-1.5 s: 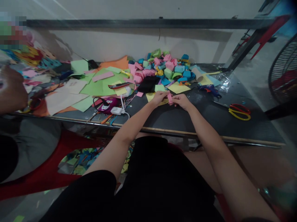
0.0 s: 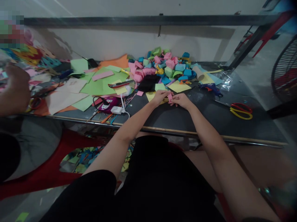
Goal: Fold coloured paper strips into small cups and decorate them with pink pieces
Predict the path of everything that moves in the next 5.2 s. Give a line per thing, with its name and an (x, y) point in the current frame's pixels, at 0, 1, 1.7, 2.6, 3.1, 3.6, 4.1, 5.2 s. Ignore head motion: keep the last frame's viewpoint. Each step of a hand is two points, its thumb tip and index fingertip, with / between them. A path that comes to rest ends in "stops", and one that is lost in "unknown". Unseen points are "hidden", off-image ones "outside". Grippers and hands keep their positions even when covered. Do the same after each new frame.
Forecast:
pink paper strip: (170, 98) (169, 97) (170, 92) (173, 94) (172, 94) (172, 93) (169, 93) hidden
left hand: (172, 91)/(171, 95) (171, 89)/(171, 95) (172, 93)/(172, 88) (172, 96)/(173, 93) (167, 87)/(169, 88) (168, 89)/(170, 90) (170, 93)/(169, 94) (169, 97)/(168, 97)
right hand: (168, 102)/(168, 101) (167, 100)/(168, 101) (170, 96)/(171, 97) (175, 89)/(174, 97) (171, 94)/(173, 95) (171, 94)/(171, 97) (171, 95)/(172, 99) (174, 94)/(172, 96)

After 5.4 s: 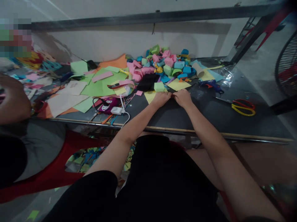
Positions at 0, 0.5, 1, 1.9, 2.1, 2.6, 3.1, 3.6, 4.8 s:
pink paper strip: hidden (171, 94) (170, 90) (170, 94) (170, 95) (173, 98) (174, 99) (172, 96) (171, 93)

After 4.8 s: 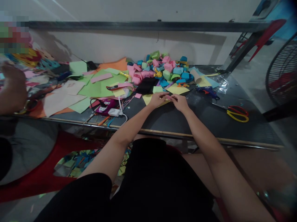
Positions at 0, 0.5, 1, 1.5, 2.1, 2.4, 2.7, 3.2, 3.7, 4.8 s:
pink paper strip: (169, 97) (169, 98) (170, 99) (169, 98) (170, 98) (170, 99) (170, 99) (172, 100) (173, 101) (173, 103)

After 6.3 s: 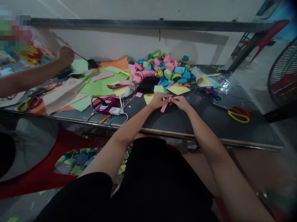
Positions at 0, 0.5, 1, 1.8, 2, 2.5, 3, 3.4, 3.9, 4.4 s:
pink paper strip: (166, 104) (166, 103) (167, 104) (166, 105) (166, 105) (166, 105) (172, 95) (175, 94) (173, 95) (173, 97)
right hand: (169, 99)/(169, 104) (168, 99)/(168, 102) (168, 99)/(169, 103) (168, 100)/(168, 104) (168, 100)/(168, 104) (168, 100)/(170, 104) (175, 90)/(176, 95) (175, 90)/(176, 96) (172, 93)/(172, 97) (172, 98)/(172, 99)

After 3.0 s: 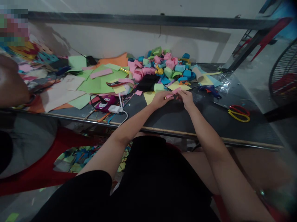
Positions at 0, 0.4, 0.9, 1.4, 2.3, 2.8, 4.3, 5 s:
left hand: (172, 98)/(173, 93) (171, 95)/(172, 96) (172, 95)/(169, 97) (171, 97)/(171, 96) (169, 96)/(171, 88) (168, 93)/(170, 88) (172, 96)/(174, 91) (172, 92)/(172, 100)
right hand: (176, 89)/(176, 93) (175, 89)/(176, 94) (173, 92)/(173, 96) (172, 97)/(173, 97) (171, 93)/(173, 95) (169, 95)/(168, 98) (170, 93)/(170, 97) (172, 91)/(172, 98)

